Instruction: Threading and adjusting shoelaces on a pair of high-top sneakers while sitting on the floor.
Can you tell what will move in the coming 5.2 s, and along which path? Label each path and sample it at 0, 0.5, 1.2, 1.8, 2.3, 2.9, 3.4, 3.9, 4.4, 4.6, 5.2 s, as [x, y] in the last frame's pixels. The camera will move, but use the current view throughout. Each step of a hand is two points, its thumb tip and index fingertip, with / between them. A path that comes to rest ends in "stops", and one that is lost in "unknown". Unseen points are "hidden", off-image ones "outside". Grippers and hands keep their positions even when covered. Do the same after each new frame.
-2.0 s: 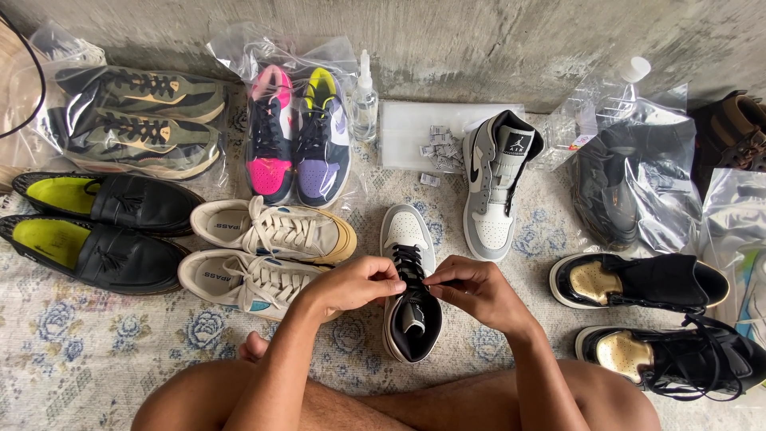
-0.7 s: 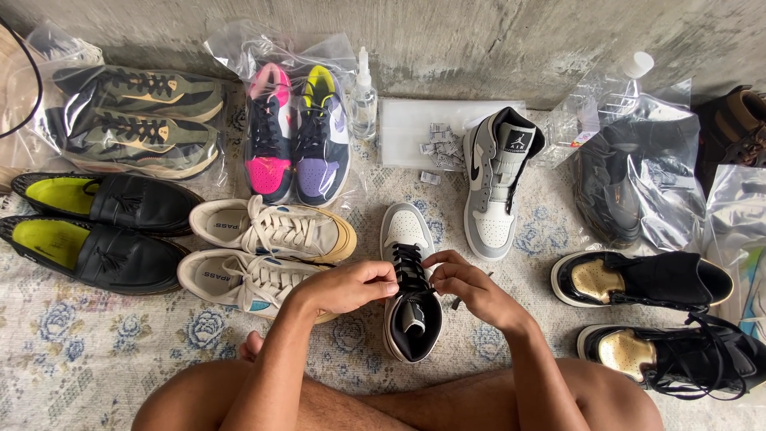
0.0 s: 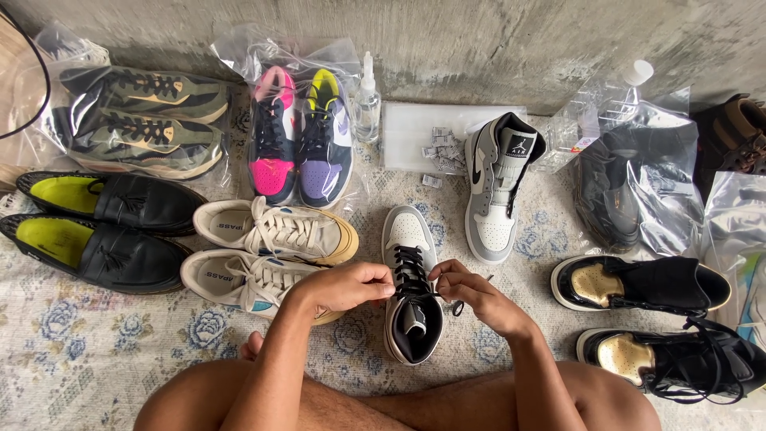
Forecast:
black shoelace: [412, 278] [416, 277] [416, 278] [416, 278] [415, 273] [418, 274] [420, 271] [419, 270] stops
left hand: [388, 289]/[382, 299] [407, 296]/[401, 296] [399, 295]/[390, 309] [397, 285]/[382, 301] [417, 266]/[407, 287] [415, 266]/[404, 280] [415, 252]/[413, 271] [419, 261]/[425, 265] [423, 265]/[415, 253] [424, 263]/[425, 254] [423, 266]/[428, 257]
right hand: [442, 291]/[449, 307] [435, 302]/[431, 297] [445, 294]/[450, 307] [448, 275]/[453, 296] [450, 256]/[448, 275] [448, 260]/[447, 280] [435, 262]/[427, 273] [431, 264]/[420, 257] [424, 270]/[427, 252] [423, 267]/[424, 258] [435, 252]/[426, 257]

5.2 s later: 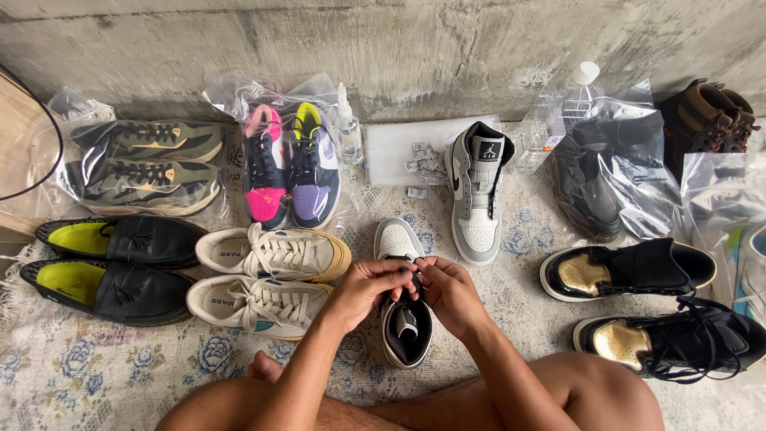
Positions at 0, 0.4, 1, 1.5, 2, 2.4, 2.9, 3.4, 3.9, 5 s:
left hand: [409, 274]/[414, 265] [409, 282]/[415, 273] [396, 277]/[409, 263] [402, 282]/[415, 265] [388, 280]/[397, 280] [376, 289]/[382, 293] [372, 300]/[380, 306] [375, 298]/[375, 298] [375, 301]/[367, 305] [374, 295]/[377, 296]
right hand: [420, 260]/[413, 265] [422, 261]/[415, 266] [413, 272]/[408, 278] [410, 290]/[409, 290] [439, 291]/[437, 295] [438, 292]/[436, 297] [452, 290]/[445, 293] [451, 292]/[447, 297] [451, 290]/[453, 295] [444, 292]/[437, 293]

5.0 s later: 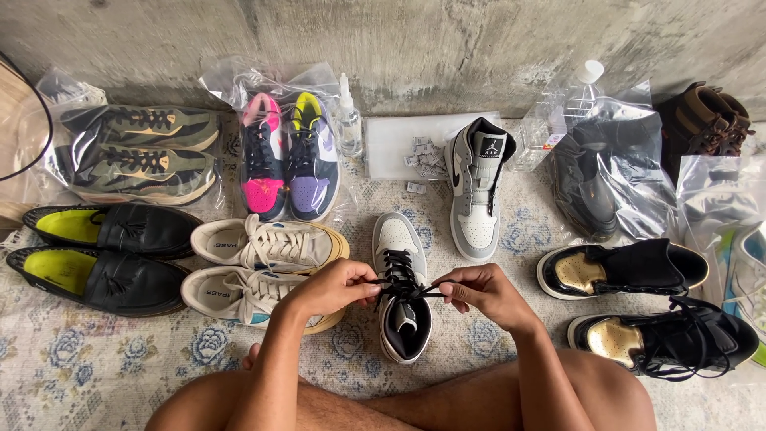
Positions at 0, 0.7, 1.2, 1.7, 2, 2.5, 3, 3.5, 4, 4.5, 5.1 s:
left hand: [375, 289]/[377, 290] [369, 306]/[367, 314] [363, 305]/[356, 313] [371, 278]/[372, 287] [378, 277]/[378, 288] [355, 286]/[355, 296] [385, 264]/[386, 274] [381, 256]/[377, 261] [383, 267]/[378, 272] [386, 267]/[381, 274] [387, 286]/[403, 265]
right hand: [444, 288]/[437, 288] [438, 281]/[436, 275] [451, 285]/[448, 280] [450, 304]/[445, 299] [459, 304]/[459, 322] [467, 304]/[467, 322] [453, 270]/[451, 281] [448, 262]/[450, 274] [445, 264]/[451, 279] [444, 267]/[444, 284] [432, 296]/[420, 267]

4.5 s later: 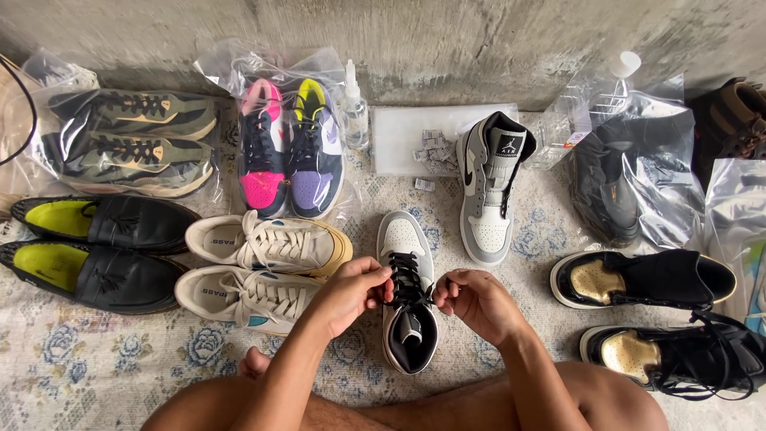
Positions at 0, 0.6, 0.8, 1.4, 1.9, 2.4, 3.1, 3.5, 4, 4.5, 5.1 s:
left hand: [391, 270]/[386, 278] [392, 294]/[410, 272] [397, 302]/[405, 301] [388, 251]/[393, 253] [405, 315]/[404, 300] [401, 305]/[410, 294] [416, 293]/[399, 300] [400, 298]/[401, 295] [391, 289]/[400, 283] [411, 297]/[411, 288] [393, 304]/[400, 301]
right hand: [453, 272]/[452, 290] [440, 306]/[428, 272] [440, 332]/[429, 307] [422, 335]/[402, 316] [429, 313]/[405, 304] [429, 300]/[422, 312] [434, 310]/[420, 300] [442, 302]/[432, 297] [442, 324]/[430, 322] [431, 310]/[425, 300] [445, 309]/[431, 307]

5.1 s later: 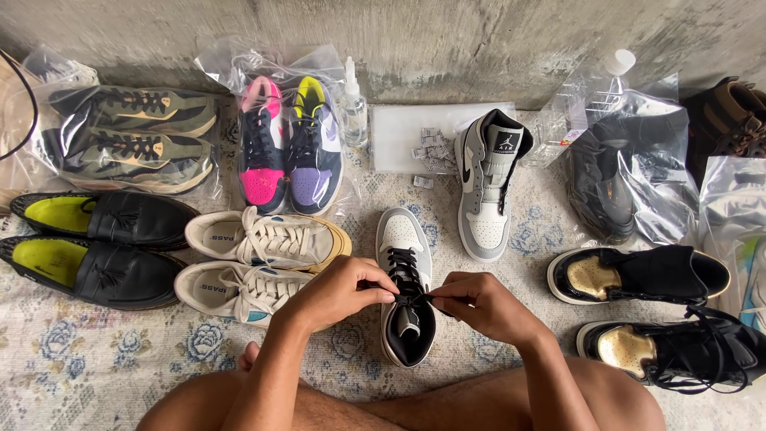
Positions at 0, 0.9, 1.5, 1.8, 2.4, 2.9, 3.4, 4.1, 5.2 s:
left hand: [389, 299]/[397, 296] [388, 294]/[400, 289] [402, 295]/[390, 295] [403, 302]/[395, 298] [401, 301]/[396, 294] [410, 281]/[385, 298] [416, 281]/[391, 294] [414, 281]/[393, 298] [424, 296]/[423, 299]
right hand: [441, 304]/[427, 303] [440, 305]/[430, 301] [428, 290]/[420, 278] [433, 299]/[421, 296] [419, 319]/[409, 316] [431, 296]/[423, 291] [419, 319]/[404, 314] [420, 316]/[409, 316] [443, 293]/[441, 266]

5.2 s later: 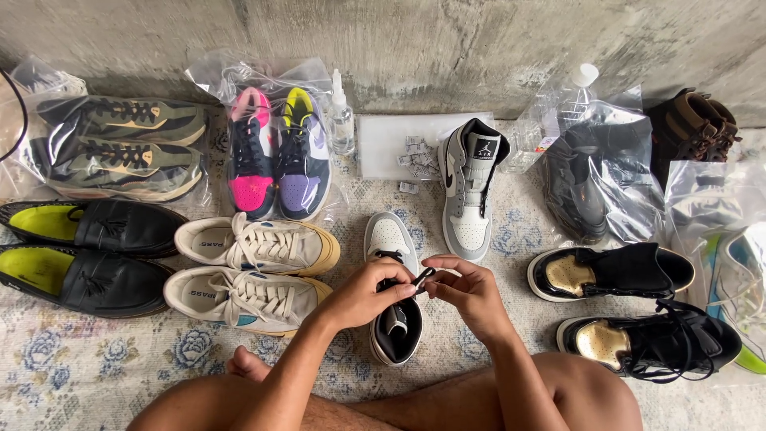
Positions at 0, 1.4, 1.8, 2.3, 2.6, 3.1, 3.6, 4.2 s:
black shoelace: [405, 277] [403, 278] [403, 278] [403, 281] [400, 278] [399, 277] [398, 275] [387, 277]
left hand: [411, 291]/[410, 294] [404, 294]/[405, 293] [400, 296]/[397, 299] [391, 276]/[397, 275] [397, 283]/[400, 283] [408, 287]/[398, 287] [411, 289]/[390, 248] [386, 281]/[384, 263]
right hand: [429, 289]/[427, 263] [420, 280]/[415, 278] [417, 283]/[412, 273] [421, 286]/[425, 279] [418, 289]/[419, 288] [427, 308]/[422, 304] [421, 312]/[415, 300] [397, 307]/[391, 293]

